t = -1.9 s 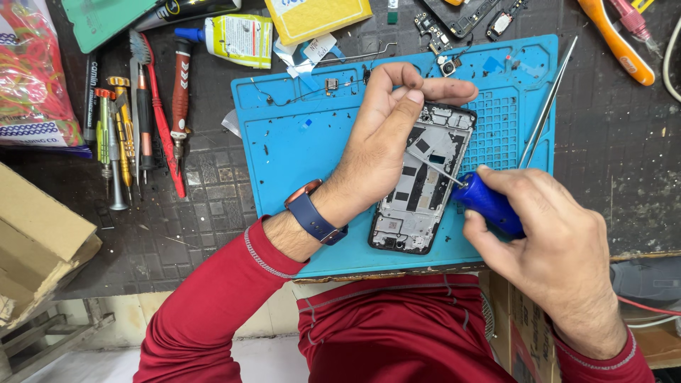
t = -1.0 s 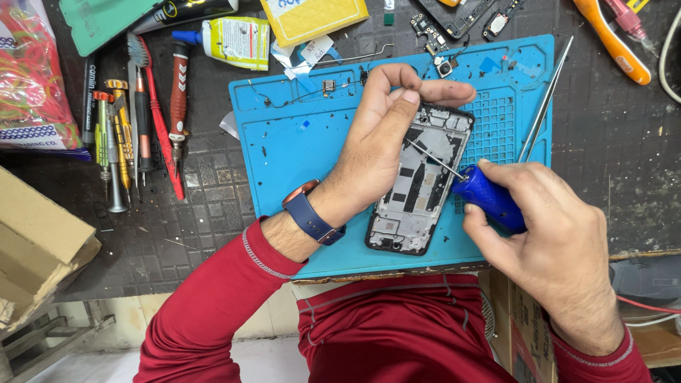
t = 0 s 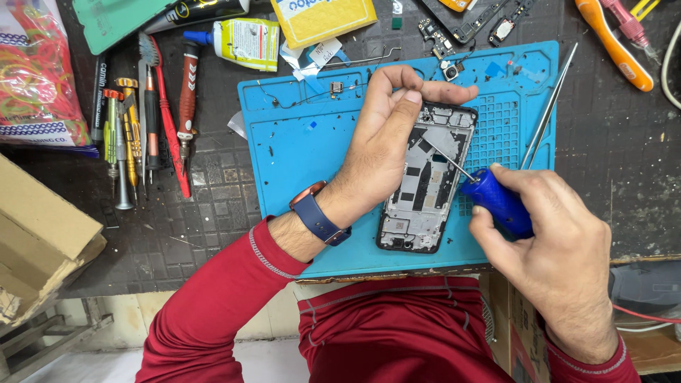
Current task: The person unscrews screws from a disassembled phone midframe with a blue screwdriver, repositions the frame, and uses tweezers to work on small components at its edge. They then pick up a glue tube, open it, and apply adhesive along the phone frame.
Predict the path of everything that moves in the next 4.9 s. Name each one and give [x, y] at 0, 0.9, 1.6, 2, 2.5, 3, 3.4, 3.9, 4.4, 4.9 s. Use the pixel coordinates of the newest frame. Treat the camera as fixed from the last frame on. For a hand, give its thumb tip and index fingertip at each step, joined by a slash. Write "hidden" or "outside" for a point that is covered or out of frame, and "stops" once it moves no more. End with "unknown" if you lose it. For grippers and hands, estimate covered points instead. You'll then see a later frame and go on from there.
phone midframe: [427, 178] [405, 218] [446, 244] [462, 244] [469, 223] [467, 217] [462, 211] [464, 208] [473, 202] [478, 197]
blue screwdriver: [490, 191] [470, 225] [533, 248] [553, 252] [557, 262] [553, 261] [548, 252] [549, 250] [554, 249] [560, 240]
left hand: [415, 90]/[421, 89] [395, 136]/[417, 154] [462, 175]/[474, 176] [476, 176]/[477, 188] [455, 119]/[492, 123] [478, 141]/[453, 113] [473, 131]/[449, 103] [476, 129]/[453, 98] [485, 123]/[463, 97] [489, 118]/[467, 91]
right hand: [478, 206]/[499, 174] [461, 232]/[482, 205] [522, 256]/[556, 231] [544, 261]/[577, 232] [547, 274]/[567, 242] [543, 276]/[558, 242] [544, 270]/[552, 231] [547, 265]/[557, 229] [552, 263]/[557, 225] [553, 257]/[568, 224]

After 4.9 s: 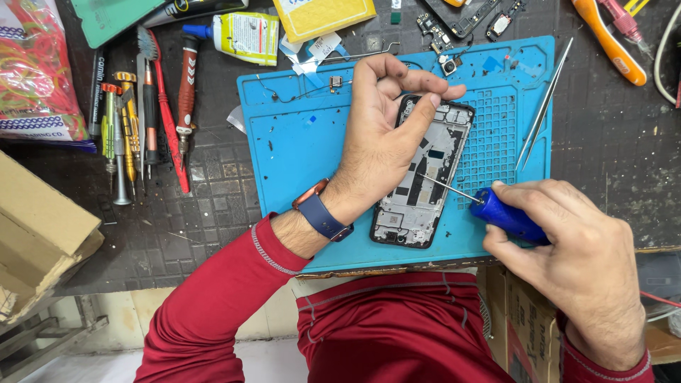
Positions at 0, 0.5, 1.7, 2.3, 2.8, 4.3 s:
blue screwdriver: [495, 209] [495, 207] [502, 203] [499, 204] [497, 207] [511, 116]
left hand: [432, 97]/[409, 72] [432, 91]/[410, 66] [434, 89]/[414, 63] [429, 93]/[409, 69] [425, 98]/[408, 72] [402, 144]/[393, 135]
right hand: [489, 224]/[501, 193] [491, 225]/[498, 189] [499, 221]/[509, 183] [496, 222]/[505, 184] [494, 228]/[504, 189] [518, 114]/[523, 98]

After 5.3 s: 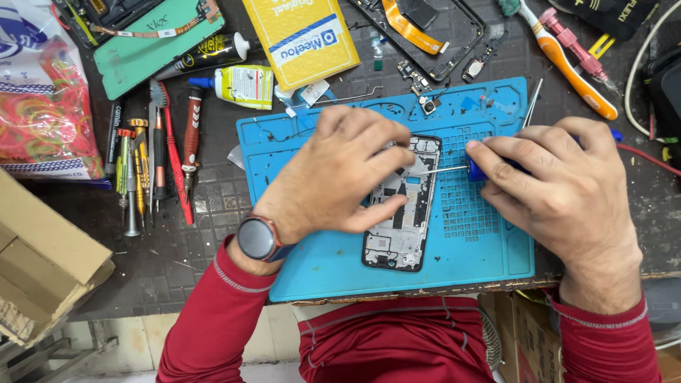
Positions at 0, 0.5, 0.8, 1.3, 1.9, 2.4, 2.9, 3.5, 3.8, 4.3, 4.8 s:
phone midframe: [402, 200] [399, 205] [399, 204] [399, 206] [399, 206] [397, 206] [399, 209] [385, 205] [387, 218] [397, 178] [412, 174]
blue screwdriver: [479, 166] [485, 174] [487, 174] [481, 181] [479, 183] [498, 184] [522, 184] [531, 180] [533, 174] [565, 175] [460, 208]
left hand: [398, 200]/[401, 159] [395, 200]/[397, 168] [397, 199]/[401, 166] [396, 200]/[400, 169] [396, 199]/[400, 168] [409, 222]/[407, 146] [370, 285]/[438, 215] [370, 218]/[434, 202] [408, 240]/[407, 239] [410, 154]/[445, 142] [370, 120]/[448, 132]
right hand: [487, 184]/[473, 145] [492, 196]/[480, 157] [495, 194]/[485, 156] [489, 199]/[476, 164] [487, 205]/[474, 166] [504, 201]/[503, 164] [526, 197]/[532, 172] [520, 190]/[556, 177] [519, 180]/[552, 160] [534, 177]/[584, 152] [459, 224]/[462, 183]

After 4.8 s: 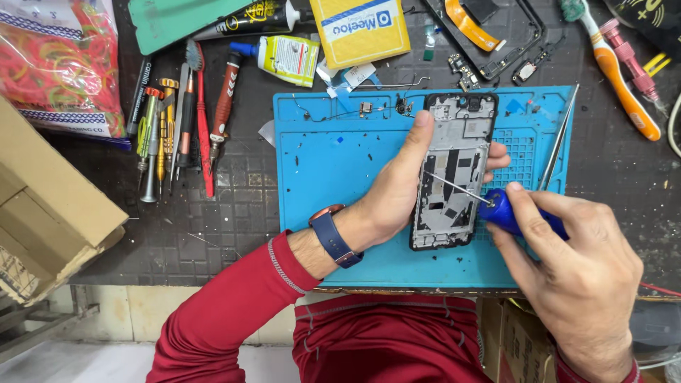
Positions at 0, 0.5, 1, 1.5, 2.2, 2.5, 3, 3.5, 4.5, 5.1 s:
blue screwdriver: [501, 210] [494, 205] [497, 202] [502, 196] [501, 198] [502, 198] [502, 198] [499, 204] [488, 229] [492, 225]
right hand: [496, 225]/[509, 185] [495, 224]/[501, 190] [497, 219]/[503, 188] [500, 219]/[509, 177] [498, 219]/[508, 179] [502, 220]/[512, 182] [502, 220]/[511, 182] [498, 225]/[507, 188] [492, 246]/[491, 212] [493, 241]/[498, 210]

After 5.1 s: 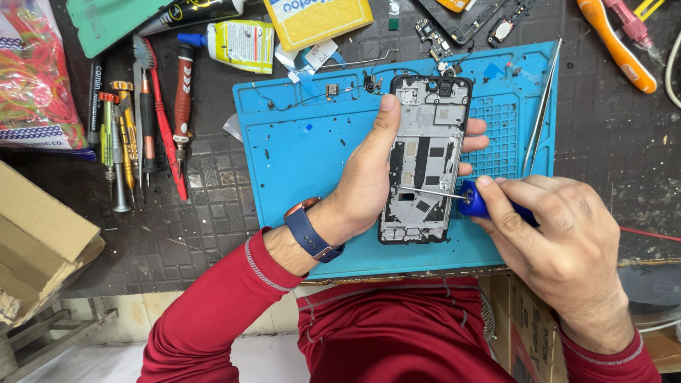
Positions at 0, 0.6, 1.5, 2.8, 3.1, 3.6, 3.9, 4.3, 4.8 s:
phone midframe: [426, 160] [425, 160] [425, 160] [425, 160] [424, 160] [425, 160] [425, 161] [428, 179] [430, 186]
blue screwdriver: [477, 200] [472, 206] [471, 209] [464, 221] [478, 218] [509, 199] [506, 174] [519, 164] [537, 169]
left hand: [385, 94]/[468, 105] [385, 95]/[468, 104] [385, 95]/[466, 104] [385, 96]/[467, 108] [386, 93]/[467, 104] [382, 93]/[468, 101] [386, 94]/[470, 104] [411, 118]/[468, 90] [417, 135]/[459, 88]
right hand: [480, 216]/[480, 183] [477, 223]/[475, 190] [478, 226]/[476, 193] [472, 238]/[465, 207] [484, 236]/[481, 202] [503, 217]/[520, 178] [500, 193]/[519, 149] [508, 184]/[534, 142] [534, 197]/[552, 150]

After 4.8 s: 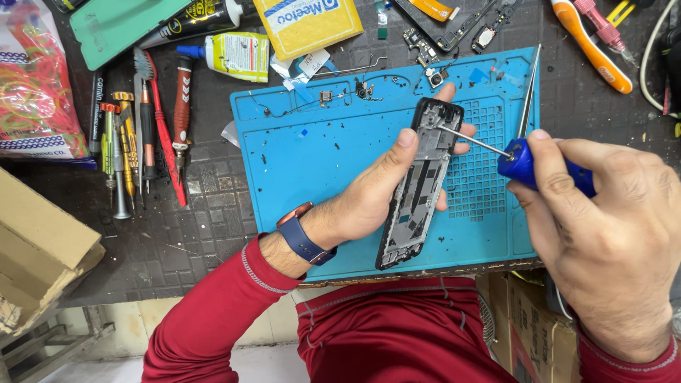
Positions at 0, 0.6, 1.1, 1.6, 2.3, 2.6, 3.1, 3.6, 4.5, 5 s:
phone midframe: [420, 183] [435, 179] [448, 166] [450, 165] [448, 165] [448, 165] [447, 165] [447, 166] [454, 157] [455, 196]
blue screwdriver: [521, 163] [503, 191] [486, 215] [476, 221] [474, 225] [473, 226] [471, 227] [473, 222] [506, 230] [509, 215]
left hand: [404, 133]/[444, 88] [407, 150]/[433, 79] [421, 175]/[424, 79] [422, 175]/[429, 81] unknown
right hand: [520, 190]/[533, 144] [491, 214]/[516, 164] [475, 235]/[496, 186] [466, 237]/[486, 193] [465, 242]/[483, 200] [463, 244]/[481, 201] [462, 244]/[480, 201] [463, 240]/[479, 199] [451, 239]/[502, 194] [508, 193]/[525, 173]

